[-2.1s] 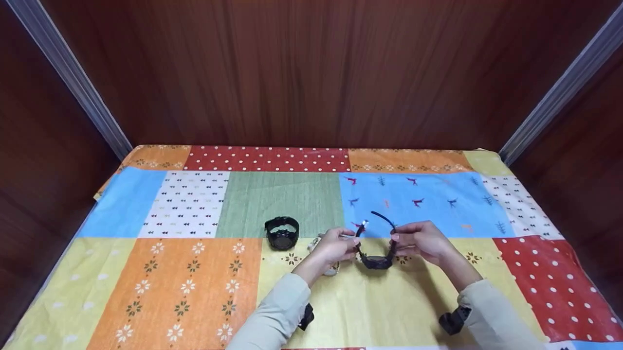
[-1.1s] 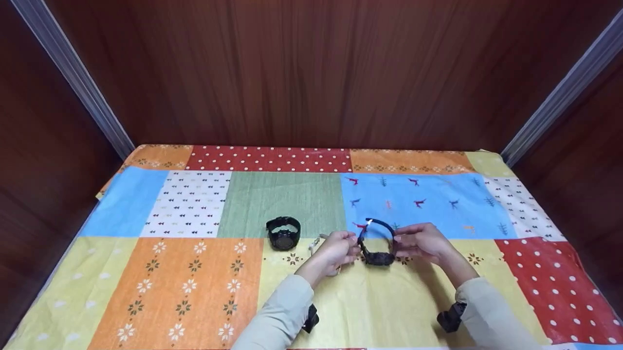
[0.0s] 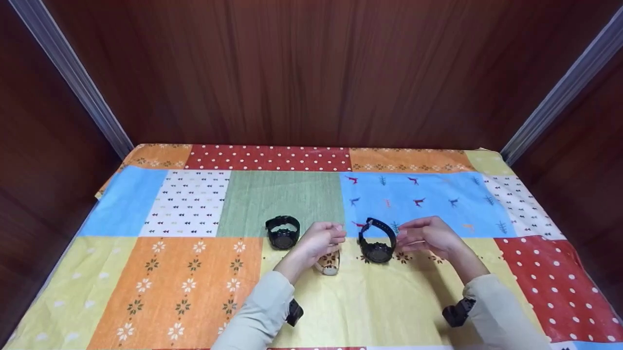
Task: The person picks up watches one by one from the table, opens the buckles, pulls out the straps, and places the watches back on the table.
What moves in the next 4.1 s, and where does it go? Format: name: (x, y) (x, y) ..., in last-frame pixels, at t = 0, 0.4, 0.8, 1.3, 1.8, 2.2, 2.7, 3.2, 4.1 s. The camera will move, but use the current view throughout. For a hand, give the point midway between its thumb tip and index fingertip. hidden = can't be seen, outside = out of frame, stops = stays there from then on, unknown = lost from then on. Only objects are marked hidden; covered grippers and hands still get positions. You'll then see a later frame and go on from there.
left hand: (347, 226) (336, 225) (326, 222) (317, 223) (299, 219) (281, 221) (269, 224) stops
right hand: (404, 228) (402, 224) (397, 223) (384, 221) (365, 225) (355, 225) (332, 226) (312, 225) (307, 231)

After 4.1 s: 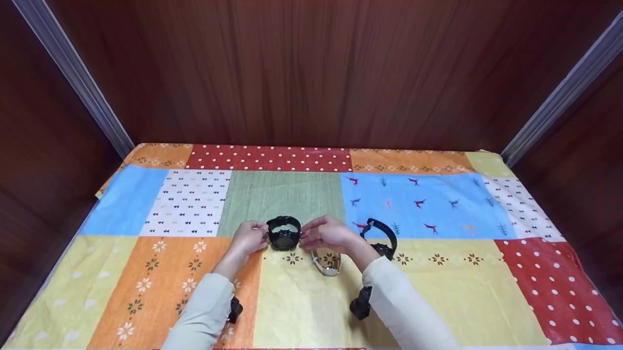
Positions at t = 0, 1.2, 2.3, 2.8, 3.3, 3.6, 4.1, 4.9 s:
black sports watch: (284, 235) (304, 235) (337, 239) (342, 233) stops
left hand: (273, 224) (289, 225) (321, 226) (326, 221) stops
right hand: (307, 232) (328, 226) (363, 231) (368, 223) (365, 222) (365, 223) (366, 222) (361, 227)

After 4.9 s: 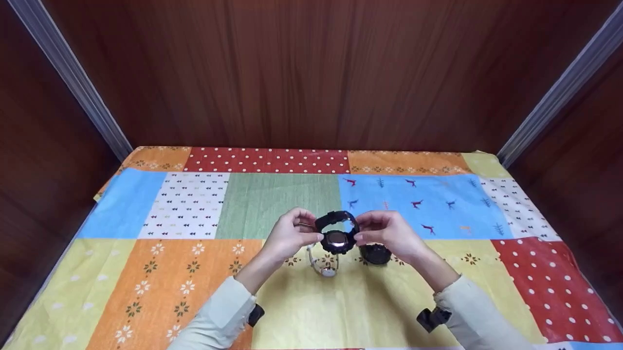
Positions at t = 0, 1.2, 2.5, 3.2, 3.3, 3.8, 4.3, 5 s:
left hand: (325, 226) (330, 227) (346, 227) (343, 227) (342, 227) (343, 227) (343, 228) (337, 230)

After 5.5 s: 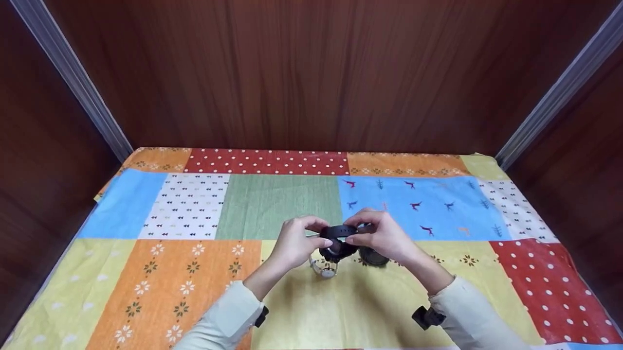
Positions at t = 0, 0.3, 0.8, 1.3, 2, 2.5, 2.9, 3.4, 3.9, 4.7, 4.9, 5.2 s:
right hand: (349, 230) (346, 233) (344, 234) (345, 232) (352, 228) (357, 230) stops

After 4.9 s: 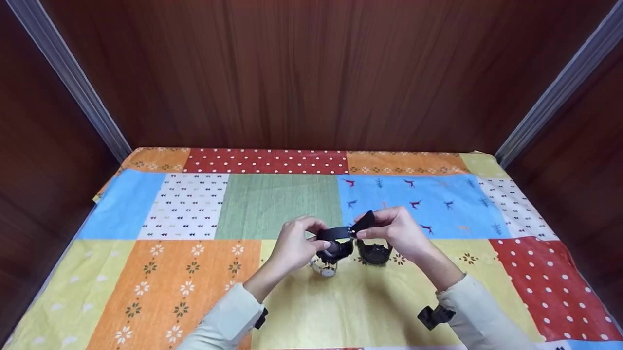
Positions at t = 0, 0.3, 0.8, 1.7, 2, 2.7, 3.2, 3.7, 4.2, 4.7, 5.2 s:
left hand: (334, 234) (333, 235) (332, 233) (350, 227) (350, 230) (347, 232) (344, 231) (339, 230) (338, 233) stops

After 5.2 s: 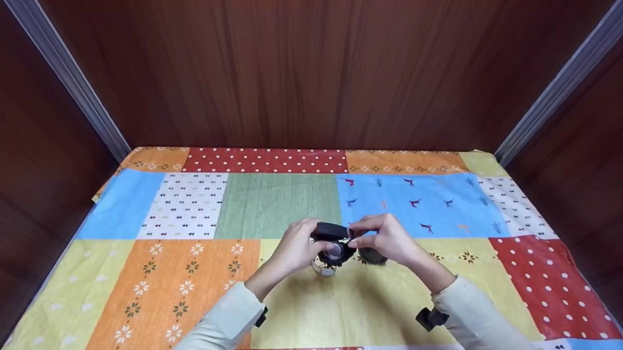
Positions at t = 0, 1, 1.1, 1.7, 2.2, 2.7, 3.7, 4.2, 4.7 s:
left hand: (338, 237) (332, 232) (330, 232) (327, 230) (327, 229) (325, 229) (323, 229) (318, 228) (314, 225)
right hand: (350, 233) (354, 232) (354, 232) (357, 229) (356, 229) (359, 229) (365, 227) (368, 224) (371, 222)

